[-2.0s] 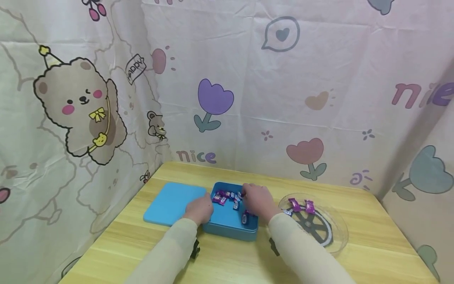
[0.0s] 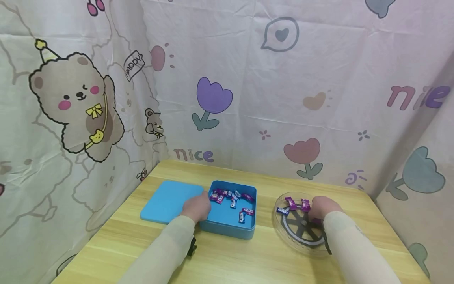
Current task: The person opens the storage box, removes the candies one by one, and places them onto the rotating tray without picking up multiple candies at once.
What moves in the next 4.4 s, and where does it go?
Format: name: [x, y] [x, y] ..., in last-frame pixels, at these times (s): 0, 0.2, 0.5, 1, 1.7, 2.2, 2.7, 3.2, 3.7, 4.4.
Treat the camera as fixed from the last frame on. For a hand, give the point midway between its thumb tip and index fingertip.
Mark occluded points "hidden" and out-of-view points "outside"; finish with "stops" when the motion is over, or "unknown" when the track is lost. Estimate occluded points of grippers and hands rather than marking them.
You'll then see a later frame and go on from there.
purple wrapped candy: [246, 196] [246, 196] [246, 196] [246, 196] [246, 196] hidden hidden hidden hidden [261, 188]

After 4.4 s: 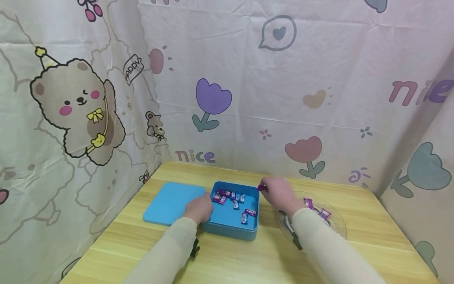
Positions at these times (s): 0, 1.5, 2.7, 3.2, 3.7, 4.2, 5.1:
purple wrapped candy: [262, 188] [284, 218] hidden [286, 220] stops
purple wrapped candy: [223, 192] [223, 192] [223, 192] [223, 192] [222, 192] [226, 201] [228, 210]
right hand: [257, 192] [282, 220] [238, 203] [223, 200] [221, 200] [224, 206] [225, 213]

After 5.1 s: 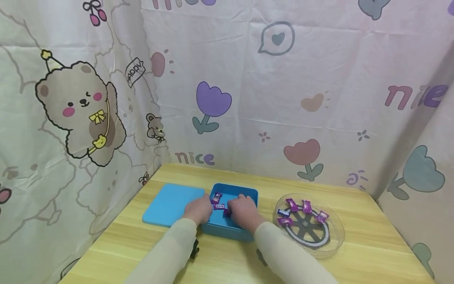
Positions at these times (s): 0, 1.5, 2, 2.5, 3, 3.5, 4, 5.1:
purple wrapped candy: [228, 211] [295, 235] stops
blue and white wrapped candy: [244, 220] [244, 220] [244, 220] [244, 220] [244, 220] [244, 220] hidden [243, 205]
right hand: [224, 215] [291, 238] [288, 238] [283, 226] [256, 215] [238, 219] [235, 222] [235, 209]

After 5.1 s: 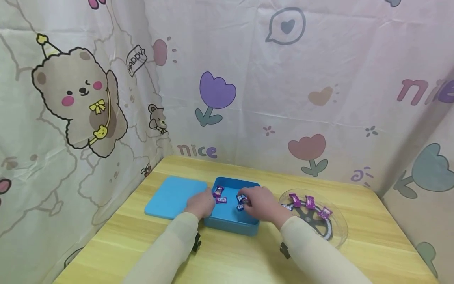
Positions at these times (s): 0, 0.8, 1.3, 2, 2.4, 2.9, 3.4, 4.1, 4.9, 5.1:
blue and white wrapped candy: [245, 200] [303, 211] [308, 223] [315, 241] stops
right hand: [237, 204] [301, 222] [310, 238] [304, 229] [281, 217] [249, 206] [236, 208] [233, 211] [232, 209] [234, 206]

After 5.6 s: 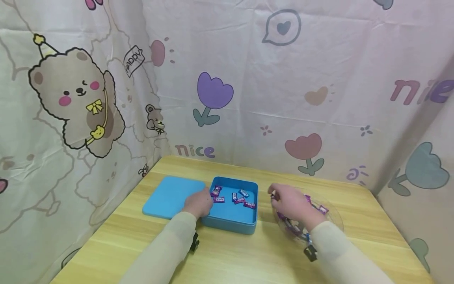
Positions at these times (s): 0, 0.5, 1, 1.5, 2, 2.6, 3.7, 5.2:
blue and white wrapped candy: [273, 195] [311, 212] [316, 221] [321, 230] [326, 240] stops
right hand: [266, 200] [310, 222] [322, 239] [320, 239] [302, 216] [254, 199] [208, 192] [219, 197]

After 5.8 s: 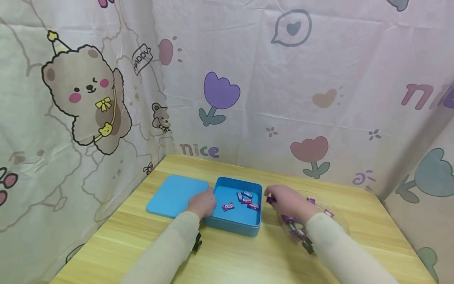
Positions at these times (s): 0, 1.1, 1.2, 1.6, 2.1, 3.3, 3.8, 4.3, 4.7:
purple wrapped candy: [271, 200] [332, 230] [332, 230] [333, 230] [332, 229] [336, 230] stops
right hand: [263, 202] [330, 233] [331, 234] [332, 234] [331, 230] [260, 207] [243, 203] stops

